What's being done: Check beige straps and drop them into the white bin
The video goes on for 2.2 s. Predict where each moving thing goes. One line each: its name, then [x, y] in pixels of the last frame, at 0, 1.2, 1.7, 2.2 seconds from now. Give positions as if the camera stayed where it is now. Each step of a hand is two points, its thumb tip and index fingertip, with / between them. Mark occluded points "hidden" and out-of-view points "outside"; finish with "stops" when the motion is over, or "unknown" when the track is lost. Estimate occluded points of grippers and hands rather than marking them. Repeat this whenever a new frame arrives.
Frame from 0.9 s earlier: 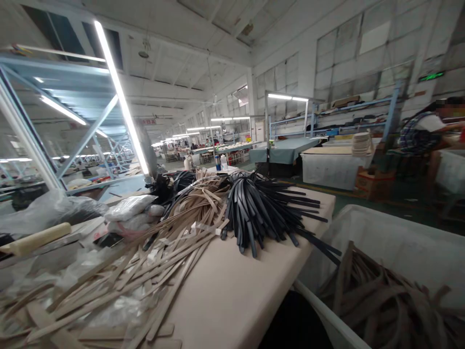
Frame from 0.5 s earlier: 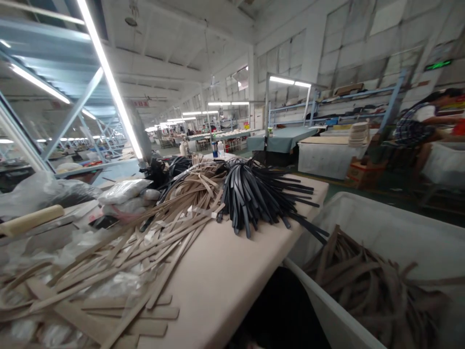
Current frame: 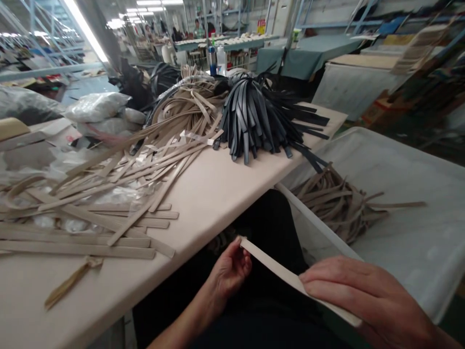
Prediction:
beige strap: [291, 278] [321, 294] [351, 274] [341, 270]
left hand: [239, 239]/[242, 243] [242, 235]/[246, 234] [310, 278]/[314, 292] [306, 272]/[306, 283]

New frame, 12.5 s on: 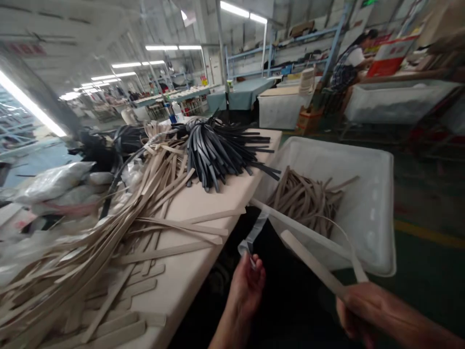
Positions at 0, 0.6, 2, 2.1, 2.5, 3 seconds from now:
beige strap: [336, 286] [325, 309] [315, 315] [304, 312] [286, 293] [298, 287]
left hand: [247, 255]/[250, 258] [241, 255]/[244, 255] [241, 263]/[243, 263] [240, 270]/[242, 269] [218, 324]/[220, 319] [224, 311]/[227, 309]
right hand: [333, 299]/[343, 337] [295, 305]/[312, 323] [287, 307]/[301, 325] [278, 308]/[291, 325] [243, 323]/[253, 323] [255, 333]/[259, 323]

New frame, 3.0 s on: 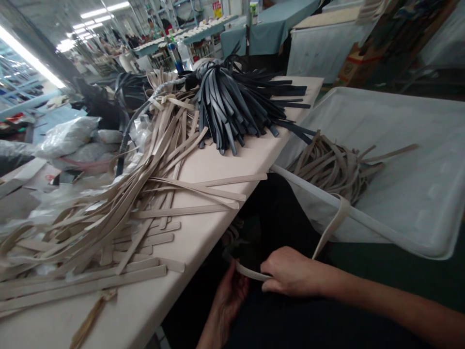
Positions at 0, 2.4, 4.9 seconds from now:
beige strap: [316, 254] [293, 251] [346, 264]
right hand: [266, 285]/[271, 278] [303, 255]/[309, 258] outside

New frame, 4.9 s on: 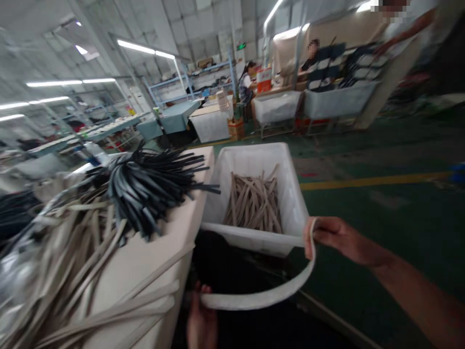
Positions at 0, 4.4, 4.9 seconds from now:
beige strap: [265, 299] [261, 207] [266, 210]
right hand: [304, 240]/[302, 250] [252, 182]/[246, 188] [253, 185]/[249, 192]

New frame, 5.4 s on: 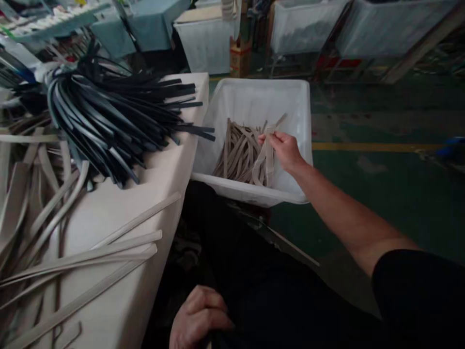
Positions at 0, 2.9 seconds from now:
left hand: outside/[234, 337] [174, 304]/[178, 315]

